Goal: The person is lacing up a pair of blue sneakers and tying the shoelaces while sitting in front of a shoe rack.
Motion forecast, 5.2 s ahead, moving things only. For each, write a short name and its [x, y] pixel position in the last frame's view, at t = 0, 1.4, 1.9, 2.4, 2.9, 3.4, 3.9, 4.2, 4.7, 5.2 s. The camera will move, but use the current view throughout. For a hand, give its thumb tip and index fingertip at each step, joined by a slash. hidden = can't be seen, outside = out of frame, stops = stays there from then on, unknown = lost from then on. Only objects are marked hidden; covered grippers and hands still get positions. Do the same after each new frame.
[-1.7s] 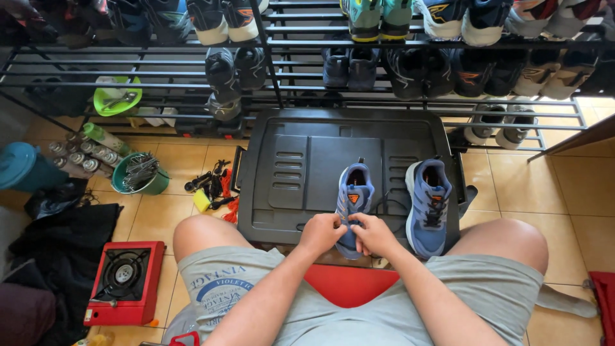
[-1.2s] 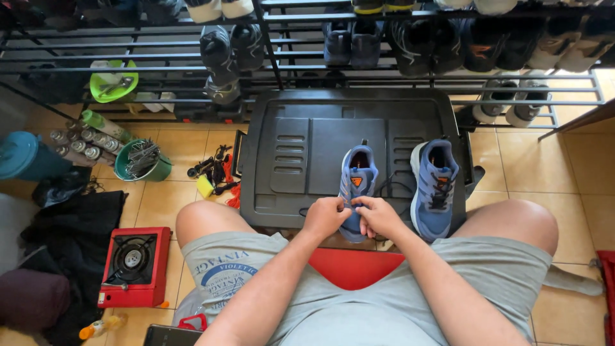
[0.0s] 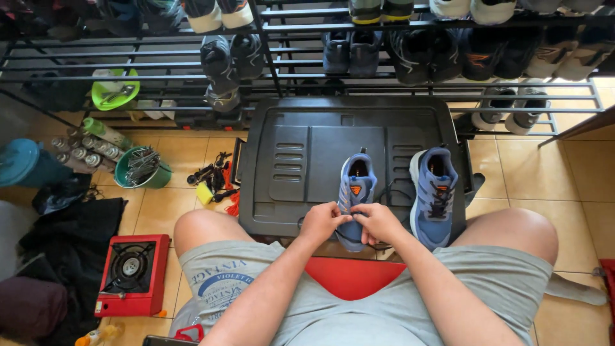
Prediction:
black shoelace: [351, 215] [361, 207] [356, 212] [357, 211] [352, 209] [350, 211] [363, 201] [366, 198] [364, 202] [357, 207]
left hand: [351, 217]/[338, 219] [364, 209]/[351, 186] [355, 199]/[354, 199] [352, 198]/[351, 200] [345, 207]/[341, 190] [348, 221]/[332, 198] [350, 222]/[332, 204] [351, 224]/[333, 210] [362, 212]/[348, 186] [346, 191]/[349, 194]
right hand: [356, 218]/[349, 213] [374, 196]/[367, 194] [376, 212]/[377, 200] [372, 207]/[376, 200] [352, 204]/[352, 209] [355, 195]/[352, 202] [410, 172]/[403, 177] [397, 175]/[392, 181] [368, 197]/[366, 196] [380, 207]/[381, 183]

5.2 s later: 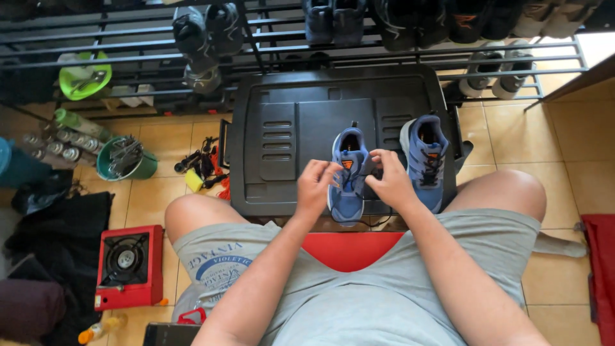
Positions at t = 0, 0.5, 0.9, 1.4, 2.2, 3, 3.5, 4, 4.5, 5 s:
black shoelace: [350, 181] [328, 176] [345, 178] [338, 176] [360, 168] [353, 165] [353, 166] [353, 171] [363, 170] [362, 156]
left hand: [337, 165]/[341, 168] [290, 147]/[300, 148] [302, 150]/[310, 149] [298, 151]/[307, 148] [356, 167]/[362, 166] [355, 148]/[356, 142] [354, 155]/[354, 148] [336, 175]/[341, 143] [360, 207]/[351, 151] [360, 208]/[355, 159]
right hand: [372, 179]/[372, 155] [400, 151]/[394, 161] [371, 168]/[372, 168] [348, 187]/[354, 187] [366, 155]/[363, 150] [357, 155]/[353, 153] [354, 159]/[350, 158] [357, 155]/[354, 159] [361, 139]/[361, 153] [383, 61]/[374, 61]

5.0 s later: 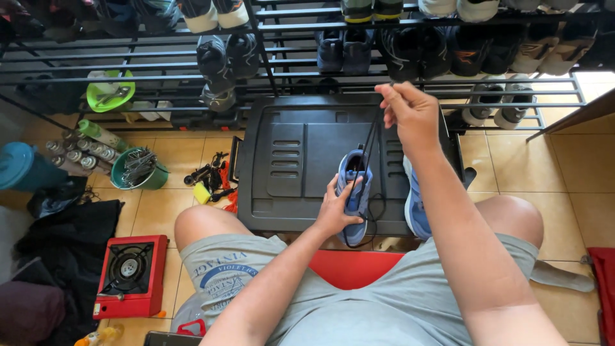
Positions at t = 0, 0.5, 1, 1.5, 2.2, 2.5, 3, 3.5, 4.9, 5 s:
black shoelace: [365, 173] [371, 200] [353, 203] [353, 205] [358, 203] [361, 197] [379, 176] [382, 173] [361, 196] [362, 198]
left hand: [363, 225]/[359, 177] [363, 214]/[364, 206] [356, 212]/[356, 205] [354, 209]/[359, 203] [351, 219]/[361, 200] [354, 221]/[360, 198] [354, 221]/[361, 201] [358, 229]/[362, 200] [312, 166]/[315, 182] [296, 163]/[299, 178]
right hand: [386, 88]/[379, 88] [432, 115]/[448, 107] [358, 214]/[346, 197] [357, 212]/[362, 202] [362, 198]/[362, 208] [367, 180]/[365, 191] [415, 126]/[411, 142] [423, 119]/[417, 138] [458, 161]/[450, 173] [469, 162]/[459, 172]

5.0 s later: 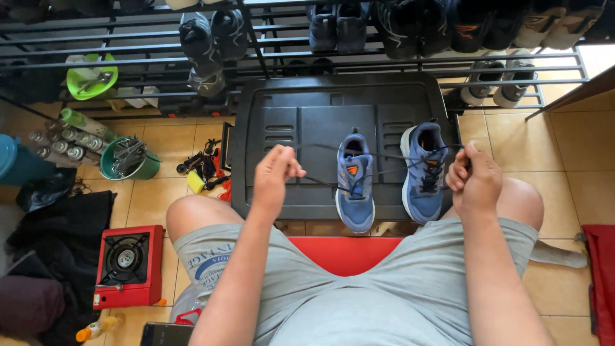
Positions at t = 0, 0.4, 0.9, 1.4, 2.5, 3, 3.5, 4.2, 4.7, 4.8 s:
blue sneaker with orange tongue logo: [355, 182] [355, 182] [355, 182] [355, 179] [345, 172] stops
left hand: [288, 150]/[292, 165] [244, 133]/[258, 135] [293, 176]/[270, 158] [362, 208]/[352, 169] [343, 183]/[346, 183] [361, 191]/[363, 184] [341, 179]/[353, 177] [357, 186]/[355, 184] [348, 185]/[345, 185] [348, 184]/[346, 184]
right hand: [469, 144]/[458, 155] [400, 166]/[397, 177] [367, 195]/[372, 197] [403, 162]/[395, 164] [424, 168]/[428, 160] [362, 200]/[356, 175] [378, 184]/[370, 183] [362, 193]/[360, 190] [363, 189]/[367, 189] [362, 189]/[366, 189]

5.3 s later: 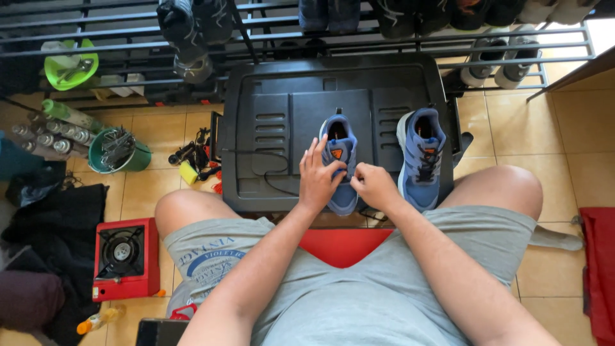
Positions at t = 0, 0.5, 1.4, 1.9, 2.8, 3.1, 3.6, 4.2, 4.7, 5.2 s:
blue sneaker with orange tongue logo: [338, 164] [340, 166] [345, 176] stops
black shoelace: [346, 180] [346, 177] [349, 180] [335, 173] [348, 185] [348, 185] [331, 177] [332, 180] [338, 181] [348, 191]
left hand: [345, 171]/[342, 166] [345, 175]/[346, 171] [346, 183]/[348, 177] [296, 143]/[293, 142] [347, 188]/[343, 181] [348, 183]/[340, 179] [264, 135]/[263, 137] [275, 138]/[274, 144] [301, 148]/[300, 149] [306, 160]/[291, 140]
right hand: [352, 179]/[359, 180] [351, 176]/[355, 178] [352, 186]/[353, 182] [356, 189]/[358, 183] [355, 186]/[354, 182] [357, 187]/[356, 184] [359, 186]/[359, 185] [355, 189]/[357, 186] [359, 185]/[354, 178] [365, 164]/[362, 166]

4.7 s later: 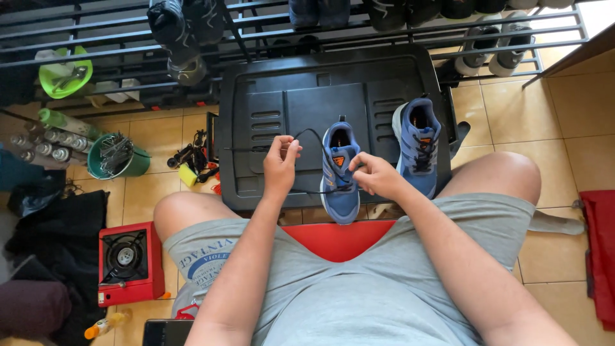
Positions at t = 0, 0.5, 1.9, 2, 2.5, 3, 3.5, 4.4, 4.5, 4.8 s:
black shoelace: [334, 173] [345, 183] [333, 180] [329, 177] [333, 179] [331, 181] [330, 181] [318, 180] stops
left hand: [295, 142]/[295, 143] [302, 154]/[285, 134] [328, 169]/[329, 179] [317, 156]/[318, 169] [262, 158]/[246, 148] [331, 181]/[338, 184] [336, 184]/[333, 180] [227, 139]/[228, 136] [206, 139]/[208, 137] [159, 149]/[165, 146]
right hand: [356, 176]/[350, 170] [361, 155]/[358, 157] [339, 188]/[334, 179] [336, 187]/[333, 184] [340, 180]/[340, 184] [335, 189]/[332, 192] [334, 188]/[331, 190] [369, 202]/[369, 200] [369, 202]/[372, 200] [365, 198]/[373, 197]

